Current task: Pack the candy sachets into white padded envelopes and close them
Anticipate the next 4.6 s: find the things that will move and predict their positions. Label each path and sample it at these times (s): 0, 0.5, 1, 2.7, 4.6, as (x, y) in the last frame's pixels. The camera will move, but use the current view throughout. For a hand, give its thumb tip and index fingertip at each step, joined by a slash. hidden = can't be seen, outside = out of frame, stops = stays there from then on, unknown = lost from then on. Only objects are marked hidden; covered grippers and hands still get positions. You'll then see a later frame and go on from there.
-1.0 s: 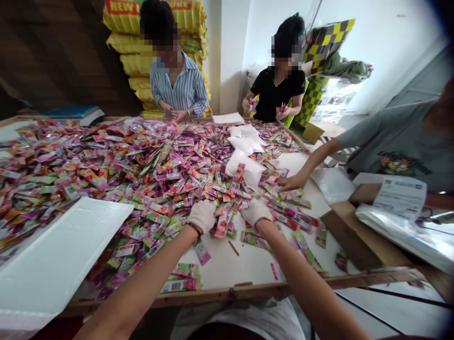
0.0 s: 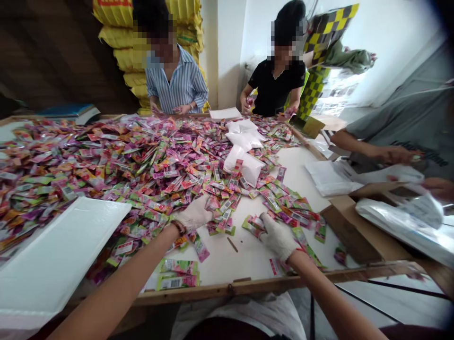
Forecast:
bunch of candy sachets: (254, 226) (258, 233) (247, 222) (217, 234) (189, 240)
right hand: (261, 234)/(258, 221) (265, 241)/(257, 227) (250, 233)/(247, 219) (222, 239)/(220, 232) (196, 239)/(191, 236)

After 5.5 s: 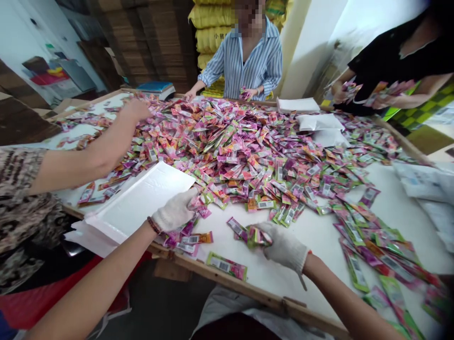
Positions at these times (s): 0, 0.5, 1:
bunch of candy sachets: (255, 236) (231, 218) (245, 244)
right hand: (262, 248)/(249, 235) (236, 230)/(237, 223) (252, 251)/(247, 240)

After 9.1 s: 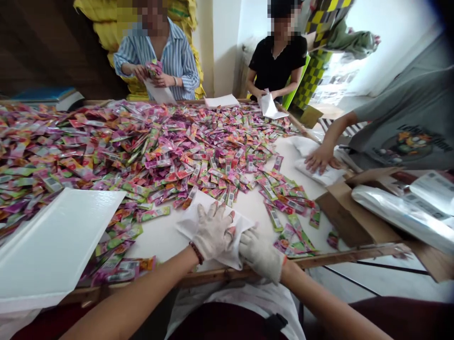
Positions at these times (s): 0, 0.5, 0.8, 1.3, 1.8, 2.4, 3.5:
white padded envelope: (211, 227) (201, 215) (202, 217) (198, 212) (205, 214) (200, 219) (249, 143)
left hand: (229, 224)/(232, 210) (225, 215)/(226, 203) (225, 215)/(225, 204) (217, 225)/(224, 215) (207, 252)/(202, 246) (188, 226)/(191, 214) (197, 211)/(202, 208)
right hand: (238, 250)/(232, 248) (237, 237)/(231, 240) (227, 235)/(226, 236) (221, 252)/(218, 255) (237, 229)/(232, 232) (213, 215)/(213, 211) (241, 204)/(242, 204)

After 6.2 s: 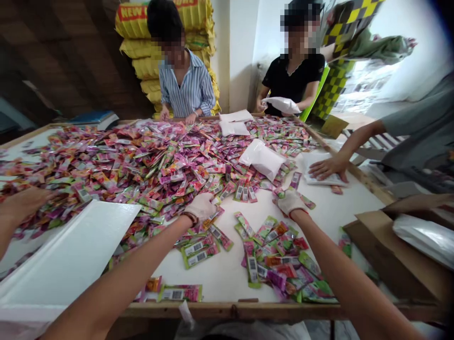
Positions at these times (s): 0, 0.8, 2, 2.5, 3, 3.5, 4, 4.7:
bunch of candy sachets: (279, 195) (249, 198) (253, 194) (268, 210) (272, 208) (250, 250) (299, 223) (275, 227)
left hand: (220, 206)/(213, 205) (239, 207)/(242, 198) (251, 212)/(254, 212) unknown
right hand: (274, 200)/(280, 199) (253, 205)/(251, 196) (259, 201)/(255, 192) (275, 219)/(268, 205) (271, 218)/(269, 214) (249, 263)/(250, 256) (296, 236)/(292, 230) (285, 236)/(277, 224)

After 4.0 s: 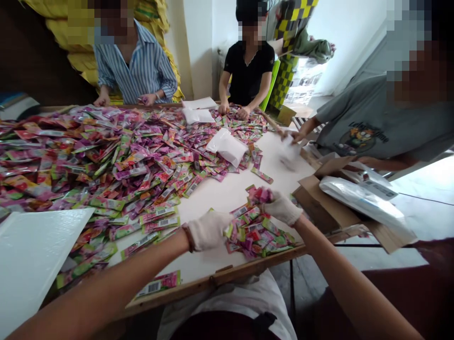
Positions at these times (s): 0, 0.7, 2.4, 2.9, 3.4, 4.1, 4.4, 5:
white padded envelope: (35, 257) (35, 257) (5, 286) (16, 250) (178, 211) (176, 207) (174, 210) (182, 203)
bunch of candy sachets: (260, 196) (242, 205) hidden (236, 222) (209, 230) (211, 228) (209, 232) (213, 232)
left hand: (228, 232)/(231, 231) (220, 218)/(225, 217) outside (43, 272)/(52, 262) (200, 217)/(205, 221) (197, 225)/(200, 223) (198, 219)/(199, 228) (205, 222)/(207, 217)
right hand: (258, 207)/(256, 203) (251, 210)/(244, 201) unknown

